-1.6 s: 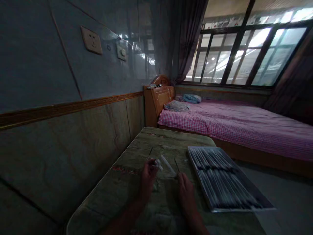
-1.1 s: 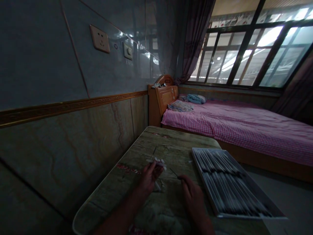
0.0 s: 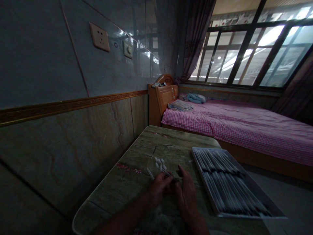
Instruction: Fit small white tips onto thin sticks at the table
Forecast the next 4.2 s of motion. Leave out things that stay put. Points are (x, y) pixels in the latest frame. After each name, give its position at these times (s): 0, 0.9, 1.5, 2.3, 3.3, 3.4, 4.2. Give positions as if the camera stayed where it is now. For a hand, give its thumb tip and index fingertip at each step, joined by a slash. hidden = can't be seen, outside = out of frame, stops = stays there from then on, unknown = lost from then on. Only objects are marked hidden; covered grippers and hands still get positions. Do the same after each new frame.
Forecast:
translucent white pen barrel: (167, 174) (156, 169) (168, 171) (169, 172) (171, 174) (171, 175) (172, 178)
small white tip: hidden (163, 164) (178, 167) (179, 170) (178, 172) (178, 172) (177, 175)
left hand: (173, 176)/(171, 175) (160, 166)/(160, 164) (169, 173)/(171, 170) (170, 175)/(172, 173) (170, 177)/(171, 177) (171, 178)/(172, 178) (173, 182)/(174, 180)
right hand: (177, 182)/(179, 168) (161, 169)/(160, 164) (178, 167)/(179, 168) (179, 171)/(178, 164) (179, 170)/(179, 167) (178, 171)/(177, 168) (177, 171)/(175, 172)

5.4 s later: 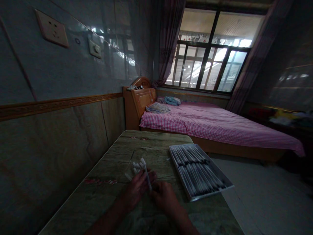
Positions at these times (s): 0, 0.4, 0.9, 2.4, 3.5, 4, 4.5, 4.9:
translucent white pen barrel: (148, 178) (206, 183) (213, 178) hidden hidden hidden hidden hidden
translucent white pen barrel: (129, 178) (129, 178) (129, 178) (129, 178) (129, 183) (130, 182) (128, 176) (126, 172)
thin dark pen refill: (133, 155) (133, 155) (133, 155) (133, 155) (146, 154) (152, 164) (143, 172) (138, 179)
left hand: (148, 173)/(149, 170) (138, 166)/(136, 164) (134, 164)/(130, 162) (118, 167)/(122, 162) (128, 173)/(128, 169) (131, 185)/(129, 170) unknown
right hand: (153, 195)/(150, 197) (213, 184)/(216, 192) (223, 184)/(222, 187) (134, 163)/(134, 162) (146, 158)/(145, 163) (154, 171)/(152, 175) (148, 178)/(144, 176) (144, 183)/(140, 184)

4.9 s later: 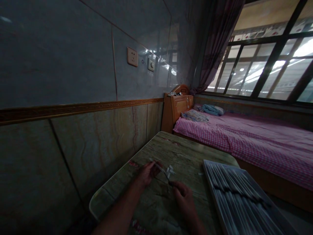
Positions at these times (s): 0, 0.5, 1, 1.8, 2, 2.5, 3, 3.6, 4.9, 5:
translucent white pen barrel: (159, 167) (159, 167) (153, 162) (158, 165) (160, 166) (160, 164) (166, 168) (171, 173) stops
small white tip: hidden hidden hidden (172, 172) (174, 173) (177, 174) (185, 172) (179, 174) stops
left hand: (155, 162)/(156, 162) (158, 162)/(157, 163) (153, 162)/(154, 160) (156, 161)/(156, 160) (158, 162)/(160, 162) (162, 164)/(162, 165) (167, 169)/(168, 167) (168, 175)/(170, 174) stops
right hand: (172, 186)/(168, 185) (174, 188)/(170, 183) (182, 181)/(179, 176) (176, 182)/(172, 180) (176, 181)/(173, 181) (180, 178)/(177, 176) (182, 173)/(182, 170) (181, 177)/(178, 173) (180, 179)/(176, 176) (181, 178)/(177, 176)

